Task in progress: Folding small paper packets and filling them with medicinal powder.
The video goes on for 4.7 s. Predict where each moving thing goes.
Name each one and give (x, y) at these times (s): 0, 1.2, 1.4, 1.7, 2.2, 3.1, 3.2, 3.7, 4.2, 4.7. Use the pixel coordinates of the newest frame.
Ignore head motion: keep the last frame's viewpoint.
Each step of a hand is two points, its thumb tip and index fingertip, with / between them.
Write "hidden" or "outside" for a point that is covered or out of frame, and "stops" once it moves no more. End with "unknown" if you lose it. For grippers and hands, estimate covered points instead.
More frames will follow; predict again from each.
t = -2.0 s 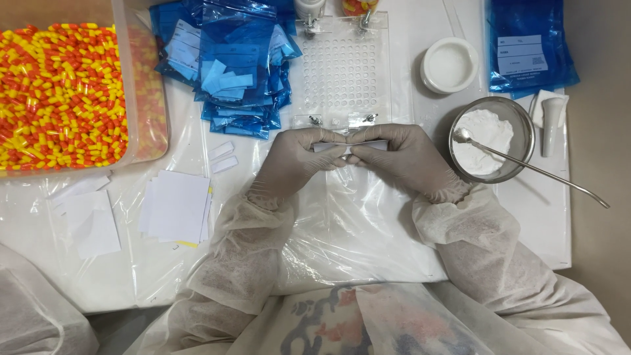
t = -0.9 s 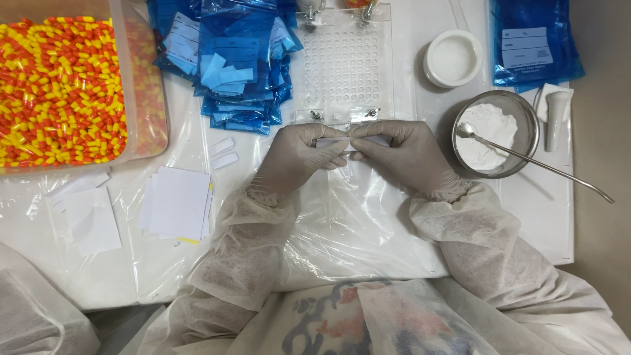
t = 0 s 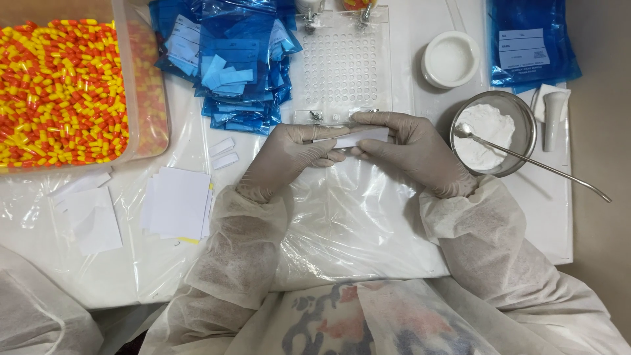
left hand: (337, 143)/(347, 129) (339, 143)/(344, 128) (338, 141)/(346, 129) (349, 149)/(349, 129) (342, 142)/(347, 132) (339, 140)/(348, 126) (344, 142)/(349, 129) (340, 143)/(353, 131) (339, 139)/(349, 130) (343, 143)/(349, 125)
right hand: (360, 149)/(349, 123) (348, 150)/(343, 136) (349, 149)/(346, 137) (349, 149)/(346, 135) (352, 147)/(350, 135) (359, 146)/(354, 120) (356, 149)/(354, 128) (359, 144)/(347, 132) stops

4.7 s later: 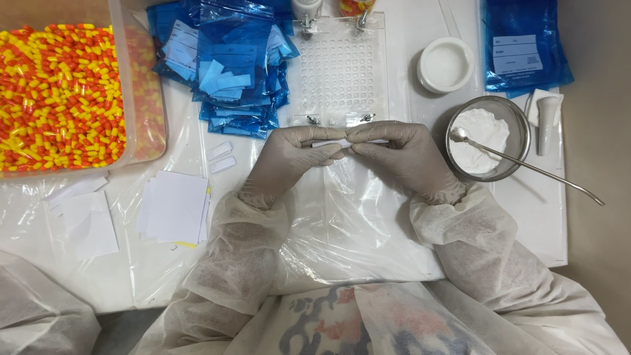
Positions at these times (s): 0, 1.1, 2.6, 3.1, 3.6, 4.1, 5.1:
left hand: (340, 148)/(346, 130) (340, 151)/(343, 136) (340, 150)/(344, 140) stops

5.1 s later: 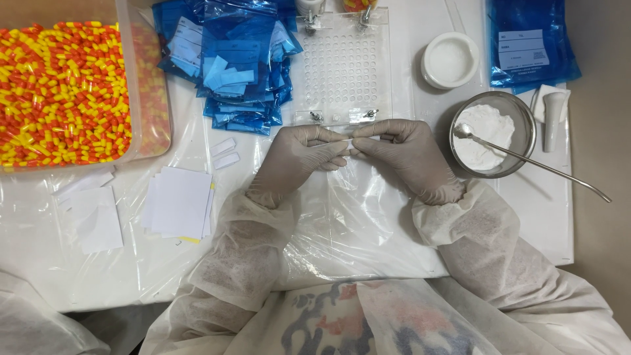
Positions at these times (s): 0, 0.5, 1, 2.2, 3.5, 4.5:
left hand: (345, 147)/(346, 140) (340, 146)/(343, 140) (328, 141)/(330, 138) (331, 142)/(331, 137) (338, 143)/(338, 144) (337, 139)/(339, 136)
right hand: (348, 146)/(347, 132) (349, 145)/(347, 130) (356, 144)/(354, 132) (355, 141)/(353, 128) (348, 148)/(347, 137) (364, 135)/(360, 133)

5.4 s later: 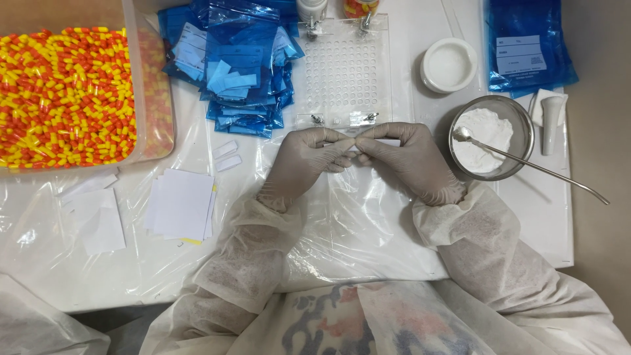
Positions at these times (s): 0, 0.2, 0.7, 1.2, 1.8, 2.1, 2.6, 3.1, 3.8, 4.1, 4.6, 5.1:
folded white paper packet: (361, 144) (355, 141) (352, 136) (359, 140) (341, 132) (361, 139) (349, 139) (346, 140) (357, 147) (350, 147) (361, 141) (349, 147)
left hand: (351, 143)/(351, 141) (342, 137)/(345, 137) (339, 132)/(340, 131) (333, 143)/(333, 133) (327, 134)/(328, 130) (338, 140)/(340, 136) (333, 140)/(336, 138) (328, 137)/(333, 136) (340, 140)/(343, 144) (337, 146)/(340, 149) (330, 136)/(332, 140) (335, 146)/(338, 149)
right hand: (355, 143)/(353, 140) (359, 139)/(355, 134) (366, 133)/(361, 123) (357, 143)/(355, 135) (362, 139)/(354, 128) (361, 140)/(359, 136) (360, 137)/(355, 134) (366, 136)/(359, 135) (357, 145)/(356, 140) (362, 144)/(361, 138) (361, 144)/(362, 138) (359, 147)/(358, 142)

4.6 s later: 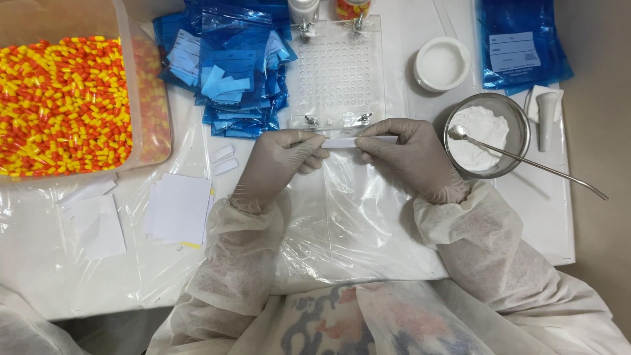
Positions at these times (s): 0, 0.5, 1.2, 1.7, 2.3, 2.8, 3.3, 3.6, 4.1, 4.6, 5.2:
folded white paper packet: (355, 142) (343, 148) (352, 143) (338, 144) (342, 143) (335, 142) (340, 148) (335, 141) (344, 146) (342, 148) (347, 145)
left hand: (323, 138)/(326, 142) (329, 147)/(332, 150) (326, 140)/(326, 139) (324, 145)/(325, 143) (351, 139)/(346, 138) (331, 126)/(338, 133) (340, 133)/(345, 136) (342, 131)/(346, 134) (335, 131)/(345, 116) (334, 141)/(344, 119) (340, 142)/(352, 119)
right hand: (355, 145)/(356, 139) (352, 147)/(351, 143) (356, 145)/(355, 141) (357, 135)/(345, 138) (344, 150)/(342, 150) (348, 151)/(345, 131) (335, 160)/(325, 152) (336, 159)/(331, 140) (347, 149)/(338, 137) (348, 151)/(344, 128) (354, 145)/(359, 134)

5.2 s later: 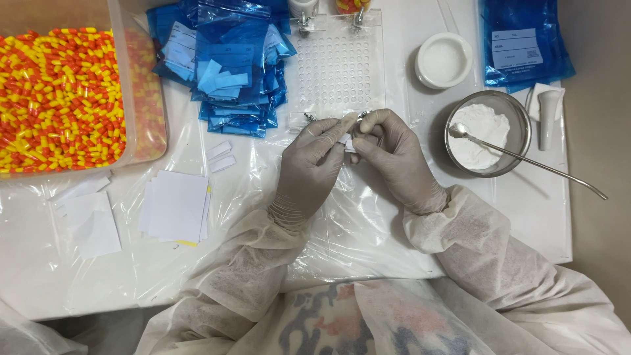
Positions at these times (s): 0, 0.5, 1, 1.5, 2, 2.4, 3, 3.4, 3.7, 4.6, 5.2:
left hand: (339, 141)/(353, 116) (348, 134)/(353, 126) (341, 135)/(344, 131) (345, 138)/(349, 137) (342, 138)/(346, 135) (342, 135)/(348, 135) (344, 141)/(352, 136) (342, 138)/(346, 132) (344, 135)/(350, 123) (352, 138)/(349, 125) (349, 134)/(348, 127)
right hand: (353, 143)/(359, 132) (356, 138)/(365, 128) (355, 141)/(353, 130) (352, 153)/(352, 145) (348, 155)/(350, 138) (353, 146)/(351, 131) (354, 152)/(349, 140) (354, 150)/(356, 122) (347, 145)/(348, 128) (355, 135)/(359, 126) (352, 147)/(354, 116)

